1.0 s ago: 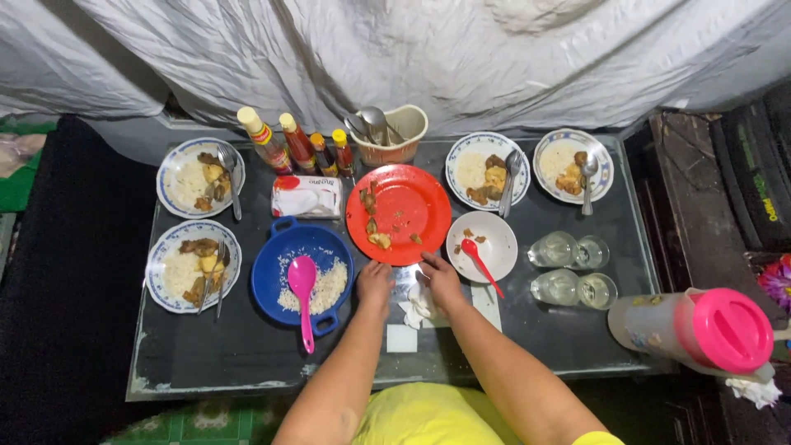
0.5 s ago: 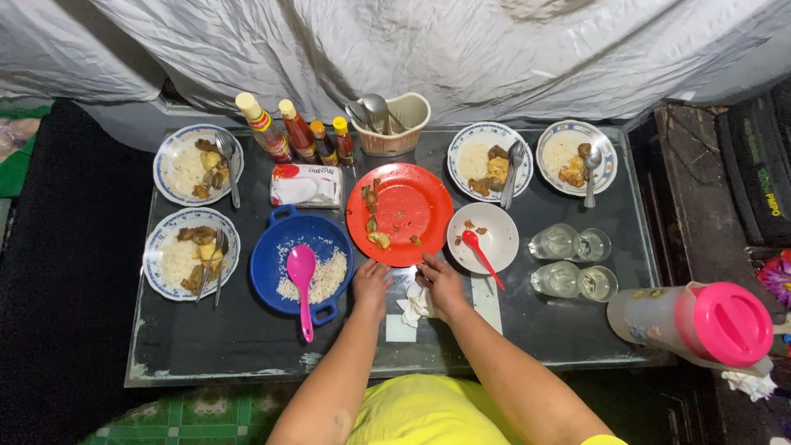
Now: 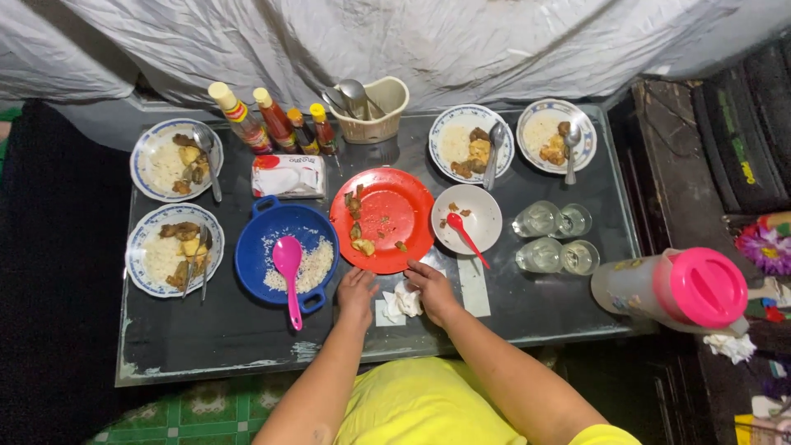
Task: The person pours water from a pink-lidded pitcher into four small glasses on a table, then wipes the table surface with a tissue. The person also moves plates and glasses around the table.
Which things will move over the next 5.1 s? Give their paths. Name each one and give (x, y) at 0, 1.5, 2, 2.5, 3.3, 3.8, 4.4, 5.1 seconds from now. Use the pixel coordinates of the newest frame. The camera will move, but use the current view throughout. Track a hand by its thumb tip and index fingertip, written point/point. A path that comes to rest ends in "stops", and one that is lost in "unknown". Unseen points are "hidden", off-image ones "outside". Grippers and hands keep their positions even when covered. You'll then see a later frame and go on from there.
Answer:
small clear glass of water: (540, 256) (540, 252) (541, 254) (541, 256) (408, 262) (265, 228) (209, 169) (222, 160)
left hand: (373, 270)/(359, 266) (539, 270)/(527, 235) (545, 272)/(532, 236) (547, 276)/(532, 238) (417, 281)/(399, 253) (284, 245)/(249, 216) (228, 186)/(194, 165) (235, 171)/(206, 155)
right hand: (410, 273)/(412, 260) (514, 274)/(545, 265) (526, 271)/(546, 262) (519, 275)/(547, 258) (413, 285)/(423, 252) (281, 245)/(279, 219) (225, 187)/(222, 161) (244, 182)/(244, 160)

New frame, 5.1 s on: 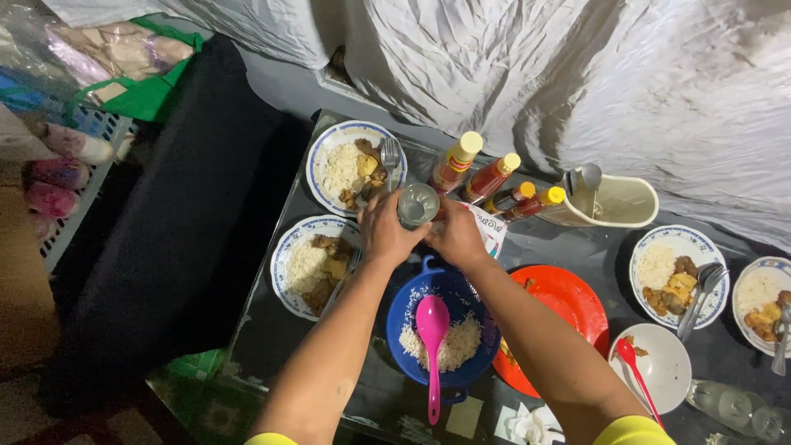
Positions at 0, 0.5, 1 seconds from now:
right hand: (421, 230)/(430, 205) (422, 228)/(428, 204) (445, 236)/(450, 203)

